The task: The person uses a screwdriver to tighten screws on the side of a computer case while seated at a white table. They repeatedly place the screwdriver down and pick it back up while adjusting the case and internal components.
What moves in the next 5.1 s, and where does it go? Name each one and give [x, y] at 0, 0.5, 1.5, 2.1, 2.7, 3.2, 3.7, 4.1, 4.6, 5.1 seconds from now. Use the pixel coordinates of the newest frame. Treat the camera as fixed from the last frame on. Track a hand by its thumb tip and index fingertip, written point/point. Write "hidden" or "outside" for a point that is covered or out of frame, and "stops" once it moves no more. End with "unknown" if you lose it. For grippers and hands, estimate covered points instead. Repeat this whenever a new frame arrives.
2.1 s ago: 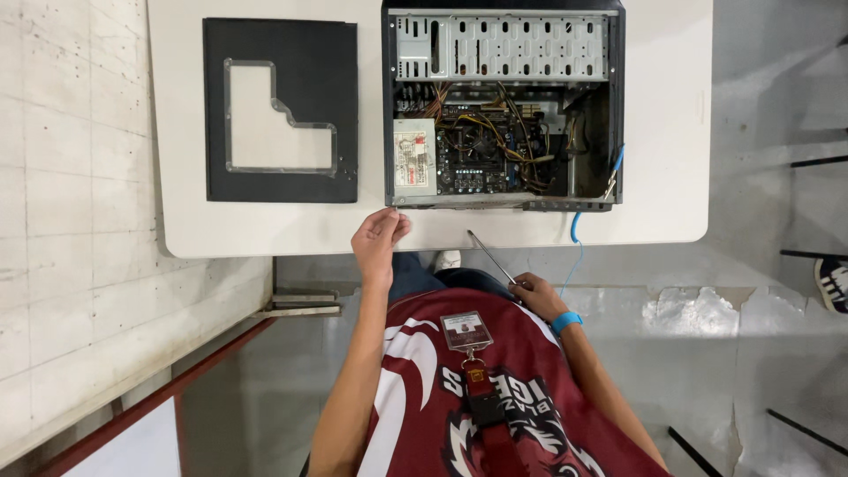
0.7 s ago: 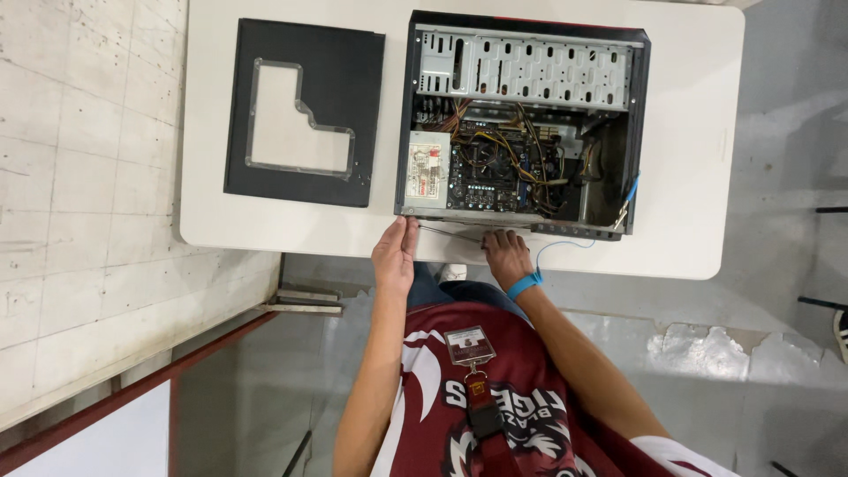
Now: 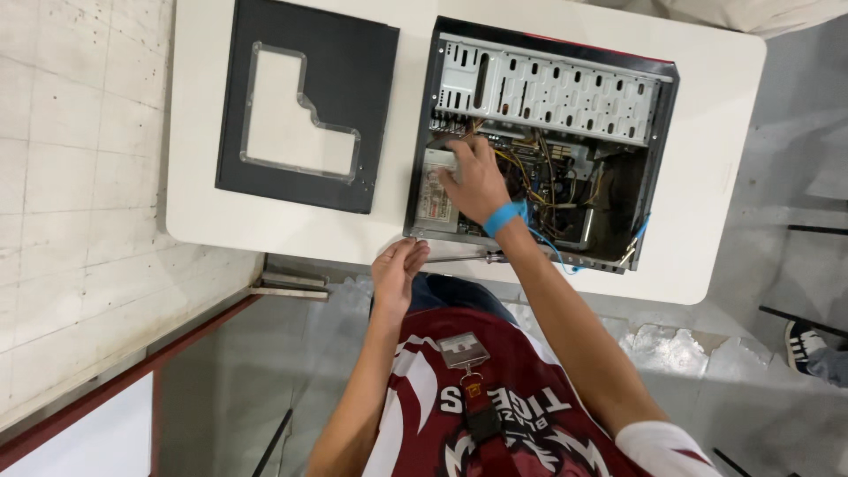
grey power supply unit: [439, 191] [434, 194] [448, 187] [446, 169] [438, 183] [437, 179] [441, 167] [437, 176] [432, 186] [432, 190]
left hand: [414, 240]/[417, 240] [413, 241]/[418, 242] [413, 246]/[417, 249] [410, 239]/[411, 241] [409, 241]/[409, 241] [409, 243]/[409, 244] [411, 247]/[414, 248] [405, 252]/[409, 256] [402, 254]/[403, 254] [405, 244]/[407, 243]
right hand: [443, 168]/[449, 147] [416, 195]/[427, 144] [452, 175]/[457, 145] [440, 153]/[447, 129] [432, 167]/[441, 138] [430, 166]/[440, 137] [441, 143]/[446, 122] [435, 153]/[442, 130] [432, 166]/[439, 139] [425, 167]/[428, 144]

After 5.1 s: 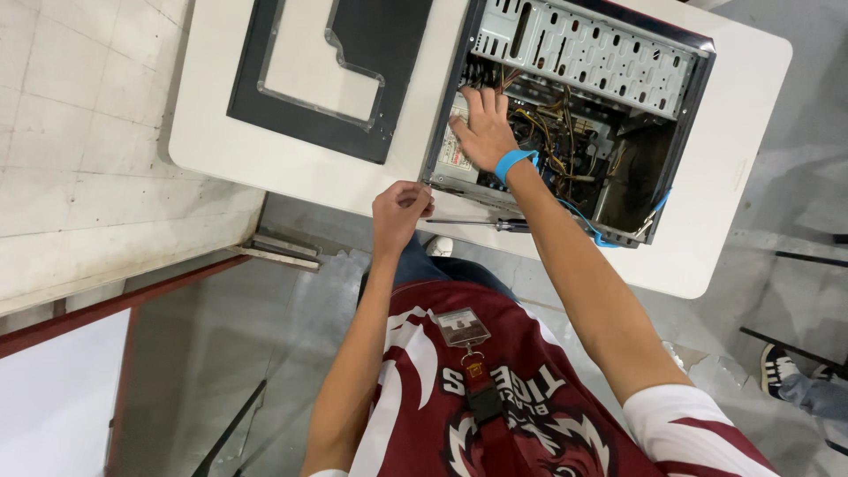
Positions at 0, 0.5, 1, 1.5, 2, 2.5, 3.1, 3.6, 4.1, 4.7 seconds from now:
right hand: [455, 116]/[461, 94] [452, 113]/[462, 92] [453, 117]/[461, 97] [457, 113]/[462, 106] [457, 108]/[463, 93] [454, 110]/[465, 92] [458, 110]/[471, 96] [465, 95]/[474, 85] [460, 101]/[472, 93] [459, 105]/[470, 91]

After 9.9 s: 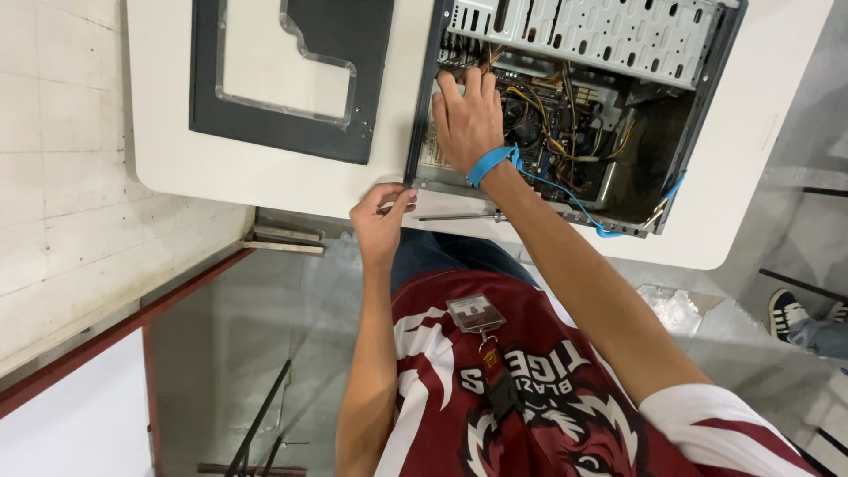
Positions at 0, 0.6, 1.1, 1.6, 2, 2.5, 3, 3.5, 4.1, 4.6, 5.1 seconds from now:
long screwdriver with dark handle: [474, 216] [474, 216] [474, 216] [482, 210] [453, 272] [435, 274] [432, 269] [431, 267] [428, 269] [419, 267] [417, 268]
grey power supply unit: [441, 134] [440, 132] [463, 137] stops
left hand: [413, 190]/[409, 193] [415, 189]/[410, 190] [418, 200]/[410, 191] [465, 139]/[475, 97] [460, 143]/[480, 92] [466, 139]/[480, 83] [467, 139]/[482, 82] [468, 139]/[482, 82] [469, 140]/[482, 85] [471, 140]/[482, 84] [468, 138]/[483, 78]
right hand: [440, 94]/[445, 83] [440, 93]/[446, 78] [508, 255]/[512, 247] [518, 226]/[519, 217] [471, 301]/[472, 302] [436, 314]/[440, 311] [434, 308]/[437, 307] [432, 308]/[434, 305] [431, 313]/[426, 311] [423, 306]/[408, 315] [434, 298]/[398, 307]

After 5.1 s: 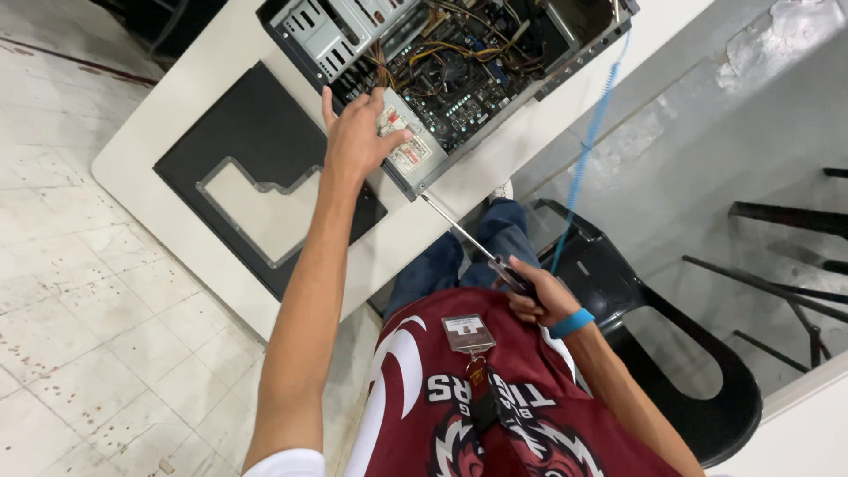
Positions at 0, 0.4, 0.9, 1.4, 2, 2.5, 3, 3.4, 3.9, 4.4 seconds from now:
long screwdriver with dark handle: [482, 249] [476, 252] [499, 247] [479, 257] [476, 260] [472, 256] [472, 253] [474, 257] [467, 260] [465, 260]
left hand: [413, 134]/[380, 88] [410, 131]/[379, 87] [458, 237]/[459, 234] [446, 220]/[456, 222] [445, 222]/[455, 224] [397, 165]/[392, 168] [417, 133]/[385, 87] [413, 131]/[379, 82] [457, 234]/[465, 237] [461, 235]/[464, 242]
right hand: [512, 257]/[495, 289] [505, 258]/[489, 286] [507, 289]/[515, 308] [496, 301]/[510, 316] [491, 303]/[504, 318] [495, 289]/[499, 279] [492, 262]/[494, 298] [491, 255]/[489, 295] [483, 268]/[476, 300] [472, 282]/[479, 274]

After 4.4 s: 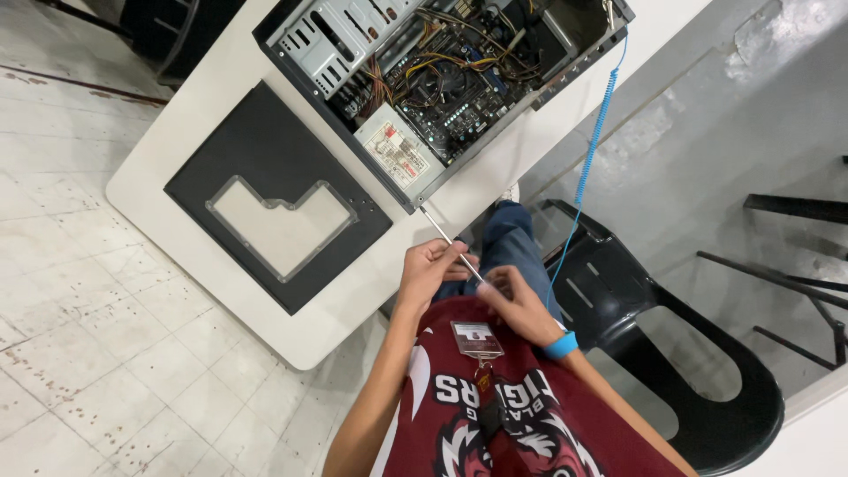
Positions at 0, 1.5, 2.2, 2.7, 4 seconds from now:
left hand: [465, 244]/[468, 250] [450, 236]/[452, 243] [445, 230]/[459, 233] [440, 230]/[456, 231] [440, 231]/[452, 224]
right hand: [478, 290]/[485, 281] [493, 278]/[484, 291] [489, 283]/[487, 299] [484, 286]/[486, 286] [485, 288]/[485, 287]

